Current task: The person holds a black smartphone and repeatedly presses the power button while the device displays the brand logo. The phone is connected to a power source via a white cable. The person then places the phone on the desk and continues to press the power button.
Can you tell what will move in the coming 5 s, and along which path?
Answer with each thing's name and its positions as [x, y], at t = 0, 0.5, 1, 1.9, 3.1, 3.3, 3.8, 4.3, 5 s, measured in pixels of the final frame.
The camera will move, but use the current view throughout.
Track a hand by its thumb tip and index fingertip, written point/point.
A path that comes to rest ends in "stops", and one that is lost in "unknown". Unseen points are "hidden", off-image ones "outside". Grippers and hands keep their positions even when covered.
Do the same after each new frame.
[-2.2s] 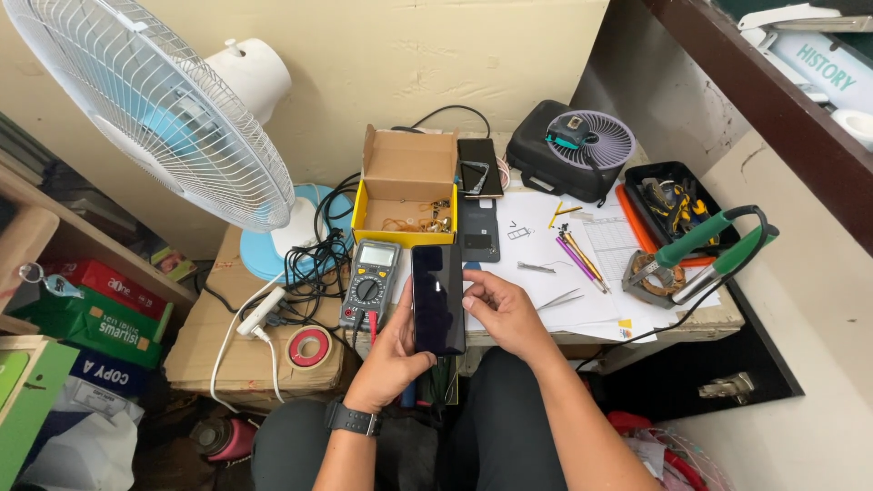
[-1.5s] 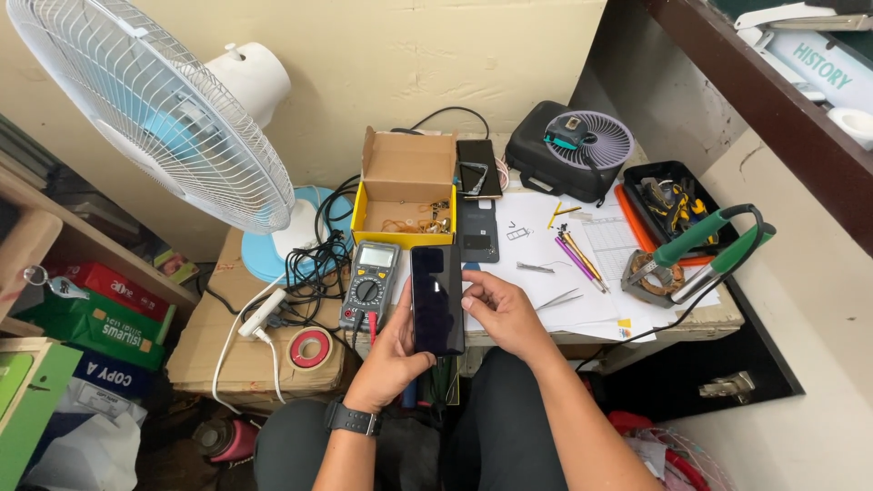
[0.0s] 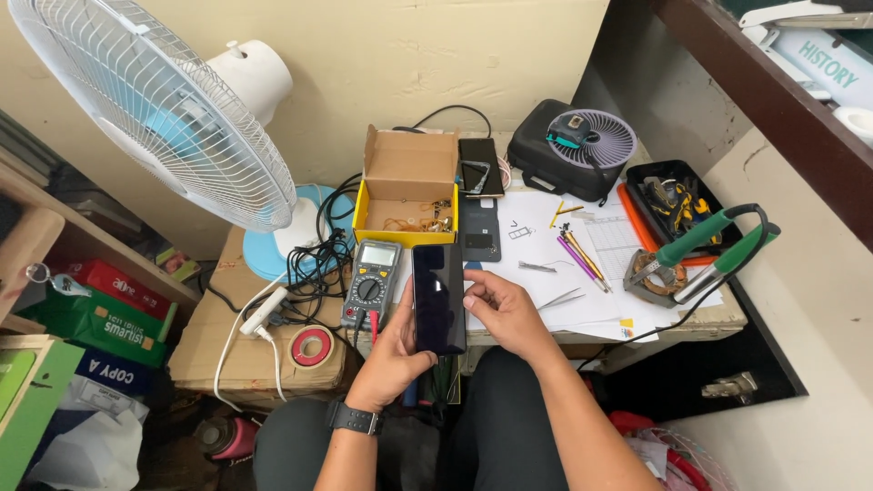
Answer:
left hand: [435, 355]/[414, 275] [435, 355]/[414, 277] [434, 356]/[413, 276] [436, 356]/[415, 276] [436, 358]/[437, 288] stops
right hand: [467, 300]/[462, 275] [468, 299]/[463, 275] [467, 299]/[462, 276] [467, 300]/[462, 275] [466, 309]/[456, 290] stops

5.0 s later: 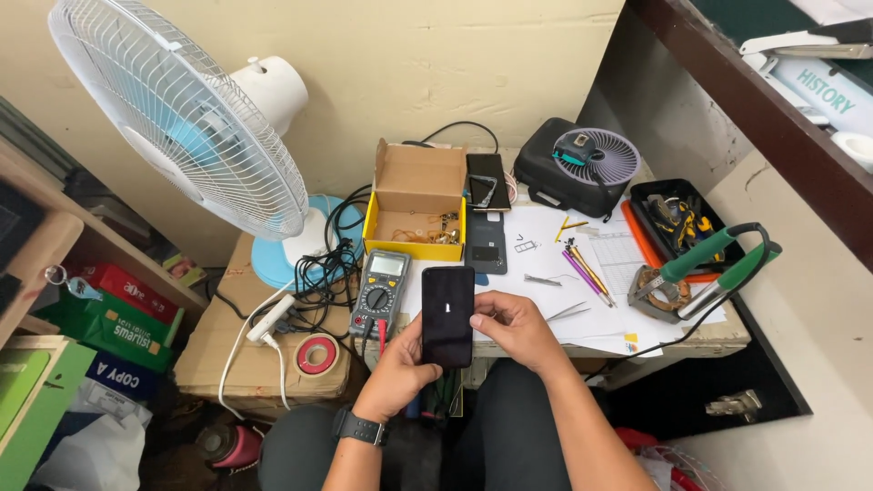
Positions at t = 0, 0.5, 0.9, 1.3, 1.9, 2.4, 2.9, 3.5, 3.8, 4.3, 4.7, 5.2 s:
left hand: [443, 369]/[445, 300] [440, 337]/[445, 304] [441, 338]/[452, 314] [440, 338]/[450, 312] [447, 358]/[423, 315] [454, 477]/[458, 439] [456, 490]/[455, 465] stops
right hand: [472, 318]/[462, 305] [472, 328]/[468, 322] [472, 329]/[470, 326] [471, 321]/[476, 332] [475, 321]/[467, 325] [475, 320]/[480, 329] stops

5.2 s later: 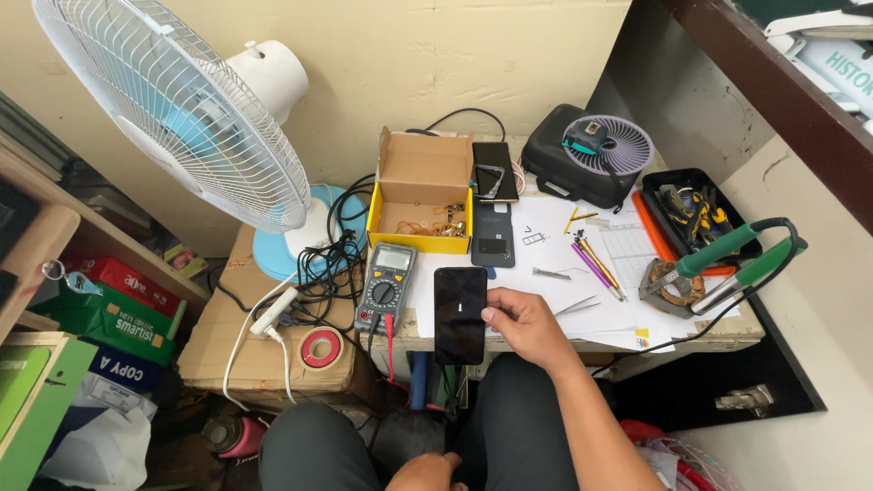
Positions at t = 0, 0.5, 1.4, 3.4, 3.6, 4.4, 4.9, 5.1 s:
right hand: [486, 311]/[487, 320] [485, 311]/[491, 322] [485, 311]/[493, 323] [490, 315]/[479, 312] [489, 315]/[479, 314] [489, 311]/[487, 319] [489, 309]/[486, 315] [493, 305]/[483, 303]

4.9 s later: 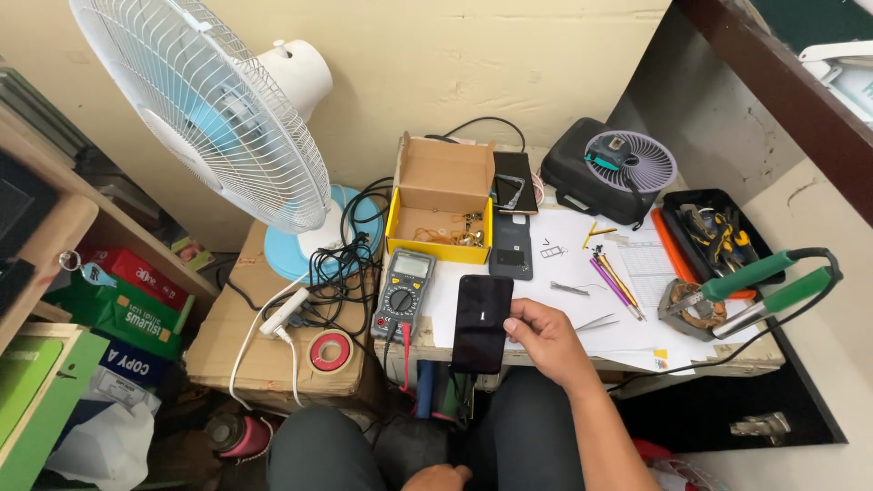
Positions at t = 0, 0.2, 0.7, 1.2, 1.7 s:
black smartphone: [482, 323] [486, 319] [491, 313] stops
left hand: [459, 490]/[468, 484] [453, 490]/[464, 484] outside/[465, 483] [454, 479]/[464, 470] [483, 477]/[484, 452]
right hand: [508, 322]/[504, 328] [512, 318]/[501, 315] [519, 313]/[506, 308] [523, 306]/[509, 299] [521, 306]/[509, 297]

